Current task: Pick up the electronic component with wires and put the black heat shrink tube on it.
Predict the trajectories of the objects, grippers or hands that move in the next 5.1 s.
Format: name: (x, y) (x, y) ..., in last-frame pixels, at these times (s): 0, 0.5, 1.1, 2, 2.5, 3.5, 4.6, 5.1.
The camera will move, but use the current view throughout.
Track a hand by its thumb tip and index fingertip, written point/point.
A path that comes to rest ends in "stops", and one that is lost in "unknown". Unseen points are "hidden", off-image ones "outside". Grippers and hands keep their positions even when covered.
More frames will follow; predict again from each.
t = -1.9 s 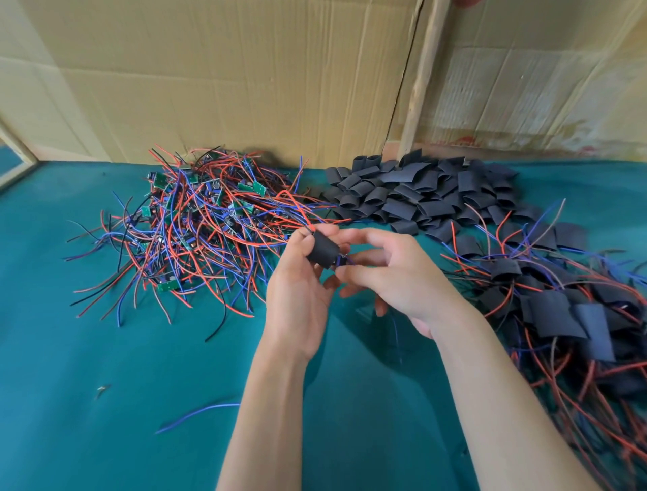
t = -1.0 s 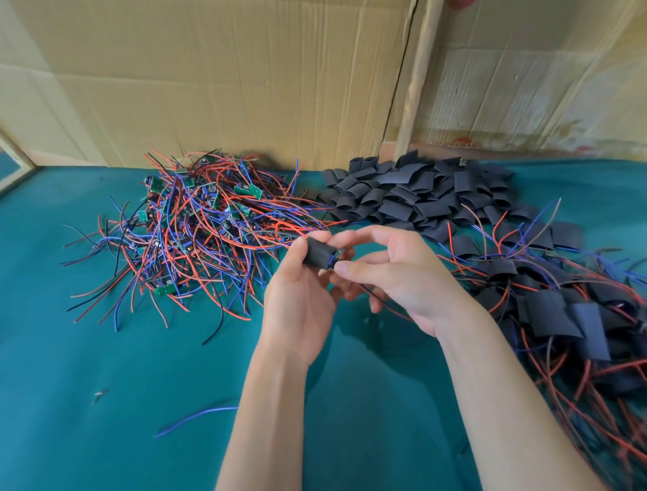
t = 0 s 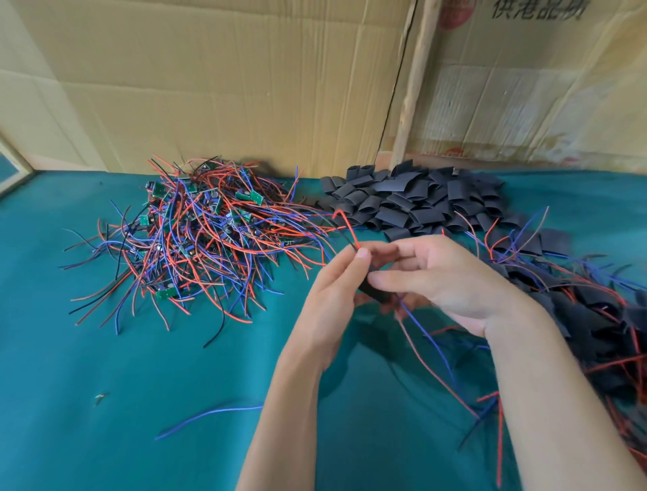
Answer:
small circuit board with wires: (380, 292) (580, 308) stops
black heat shrink tube: (374, 289) (585, 330) stops
small circuit board with wires: hidden hidden (320, 278) (359, 276) (353, 279) (370, 308) (357, 338) (359, 348)
black heat shrink tube: hidden hidden hidden hidden hidden (391, 252) (361, 264) (418, 222)
left hand: (366, 251)/(393, 253) (318, 268)/(309, 245) (366, 281)/(387, 299) (354, 258)/(361, 246) (351, 261)/(354, 245) (357, 274)/(361, 284) (352, 279)/(362, 285) (374, 282)/(380, 278)
right hand: (371, 284)/(359, 268) (513, 238)/(505, 219) (326, 270)/(316, 263) (370, 311)/(368, 304) (365, 273)/(370, 265) (379, 260)/(385, 241) (356, 282)/(360, 256) (417, 215)/(434, 207)

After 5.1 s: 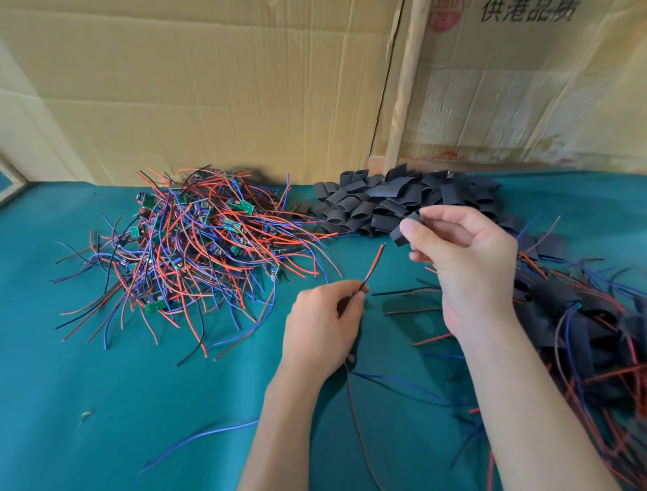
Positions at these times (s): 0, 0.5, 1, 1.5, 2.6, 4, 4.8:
small circuit board with wires: (350, 359) (355, 346) (358, 344) (357, 339) (406, 315) (351, 275) (357, 273)
black heat shrink tube: (406, 230) (365, 270) (367, 287) (369, 283) (401, 291) (332, 266) (348, 267)
left hand: (364, 292)/(371, 287) (360, 293)/(359, 275) (374, 296)/(364, 280) (364, 271)/(392, 277) (400, 301)/(403, 278) (340, 270)/(333, 251) (350, 275)/(360, 262)
right hand: (406, 224)/(422, 214) (361, 272)/(373, 255) (368, 269)/(365, 275) (369, 256)/(365, 264) (394, 228)/(392, 232) (355, 289)/(363, 283) (352, 281)/(361, 273)

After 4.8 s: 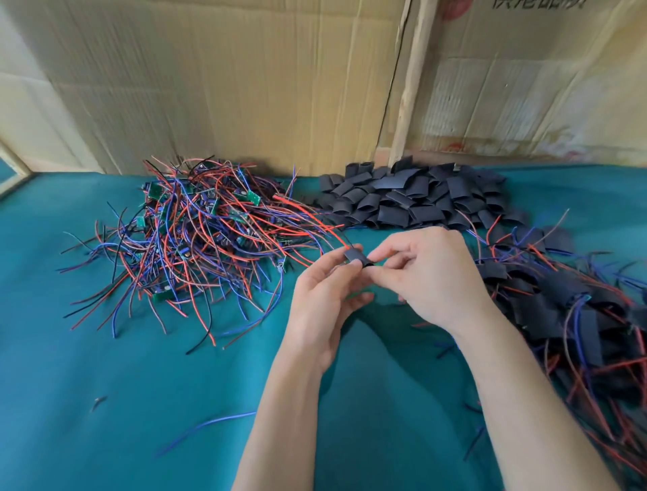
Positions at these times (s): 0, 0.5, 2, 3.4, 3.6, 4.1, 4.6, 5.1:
small circuit board with wires: (365, 263) (396, 260) hidden hidden hidden hidden hidden hidden
black heat shrink tube: (356, 257) (390, 258) hidden hidden hidden hidden hidden hidden
small circuit board with wires: hidden hidden (371, 282) (365, 329) (359, 337) (354, 330) (355, 332) (362, 333)
black heat shrink tube: hidden hidden hidden (377, 254) (383, 265) (362, 256) (375, 242) (425, 214)
left hand: (358, 266)/(367, 253) (381, 259)/(398, 246) (367, 268)/(371, 268) (359, 287)/(363, 277) (356, 268)/(362, 276) (348, 270)/(366, 253) (351, 268)/(368, 248) (360, 278)/(382, 262)
right hand: (360, 271)/(369, 263) (389, 280)/(380, 247) (362, 252)/(342, 250) (367, 265)/(374, 241) (369, 279)/(374, 258) (360, 253)/(358, 235) (376, 243)/(379, 227) (427, 213)/(433, 206)

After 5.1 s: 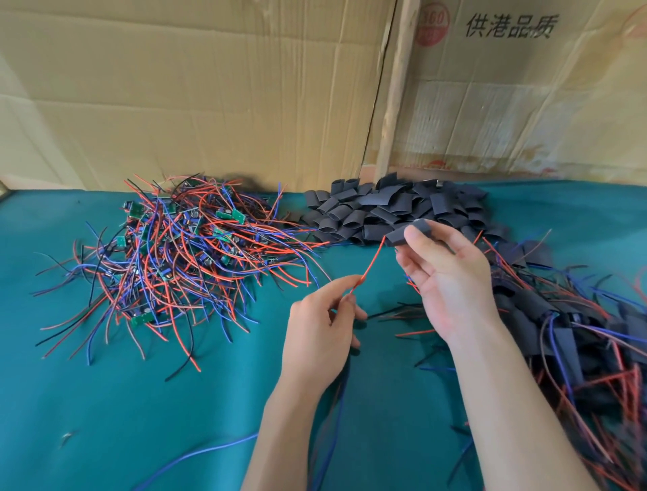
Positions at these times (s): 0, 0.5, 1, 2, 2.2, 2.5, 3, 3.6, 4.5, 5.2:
small circuit board with wires: (349, 352) (352, 339) (354, 337) (342, 310) (348, 299) (482, 308) (480, 318) (477, 330) stops
black heat shrink tube: (407, 233) (370, 273) (384, 262) (358, 284) (357, 282) (479, 300) (474, 321) stops
loose red wire: hidden hidden hidden hidden hidden hidden hidden (304, 276) (320, 301) (211, 397)
left hand: (345, 296)/(366, 280) (354, 295)/(356, 262) (370, 311)/(361, 281) (344, 302)/(338, 292) (352, 298)/(343, 310) (309, 287)/(302, 278) (291, 308)/(279, 305) (292, 295)/(294, 281) (248, 279)/(247, 268) (295, 295)/(301, 281)
right hand: (410, 232)/(416, 224) (372, 273)/(371, 252) (383, 262)/(381, 245) (359, 287)/(351, 270) (358, 286)/(342, 270) (467, 275)/(445, 272) (351, 279)/(341, 267) (333, 295)/(321, 283) (361, 296)/(353, 294) (320, 301)/(334, 304)

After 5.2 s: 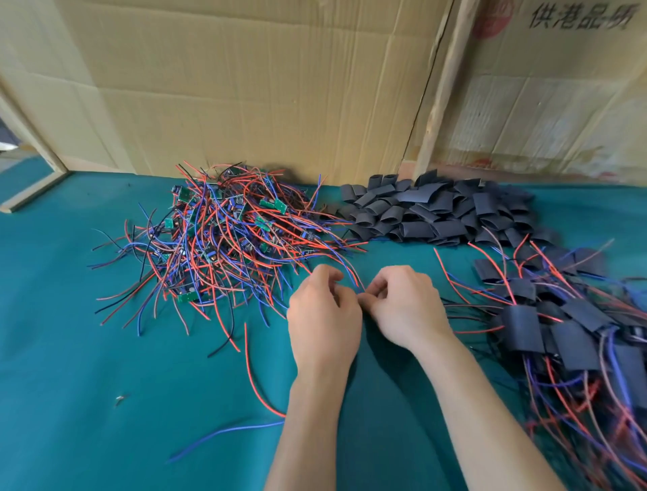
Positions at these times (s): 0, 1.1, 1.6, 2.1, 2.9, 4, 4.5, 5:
small circuit board with wires: (359, 301) (369, 305) (385, 323) (376, 328) (383, 332) (393, 321) (400, 297) (403, 296)
black heat shrink tube: hidden (423, 231) (412, 228) (401, 287) (477, 227) (421, 290) (432, 280) (432, 284)
left hand: (334, 286)/(340, 273) (370, 270)/(376, 290) (393, 286)/(392, 300) (379, 289)/(384, 294) (386, 299)/(401, 304) (403, 331)/(388, 308) (400, 311)/(398, 292) (397, 303)/(381, 274)
right hand: (356, 294)/(370, 298) (422, 240)/(416, 220) (416, 236)/(409, 226) (383, 305)/(389, 285) (474, 227)/(481, 235) (402, 288)/(419, 277) (415, 274)/(432, 265) (409, 259)/(432, 265)

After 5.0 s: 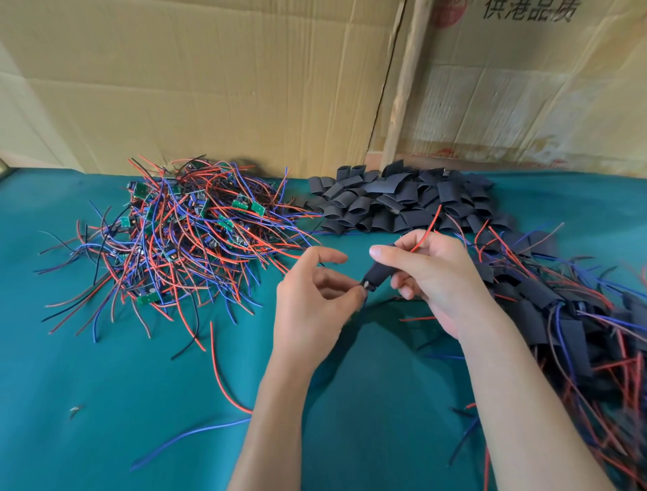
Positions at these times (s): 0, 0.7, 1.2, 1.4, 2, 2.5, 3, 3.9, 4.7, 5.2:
small circuit board with wires: (368, 285) (370, 290) (481, 318) hidden hidden hidden hidden hidden hidden hidden
black heat shrink tube: (381, 271) (376, 283) (482, 324) stops
small circuit board with wires: hidden hidden hidden hidden (281, 236) (308, 297) (325, 308) (320, 307) (322, 312) (326, 311)
black heat shrink tube: hidden hidden hidden hidden hidden hidden (361, 207) (364, 290) (401, 240) (395, 246)
left hand: (363, 293)/(345, 265) (366, 291)/(361, 290) (322, 275)/(329, 278) (294, 278)/(294, 266) (274, 247)/(298, 256) (298, 256)/(321, 257) (313, 267)/(331, 255) (315, 263)/(334, 267) (321, 270)/(340, 268) (327, 277)/(350, 272)
right hand: (372, 249)/(395, 253) (365, 261)/(377, 264) (481, 235)/(503, 227) (339, 255)/(334, 251) (327, 268)/(332, 284) (348, 402)/(350, 391) (367, 208)/(368, 196) (350, 272)/(352, 286) (403, 227)/(402, 236) (398, 232)/(400, 247)

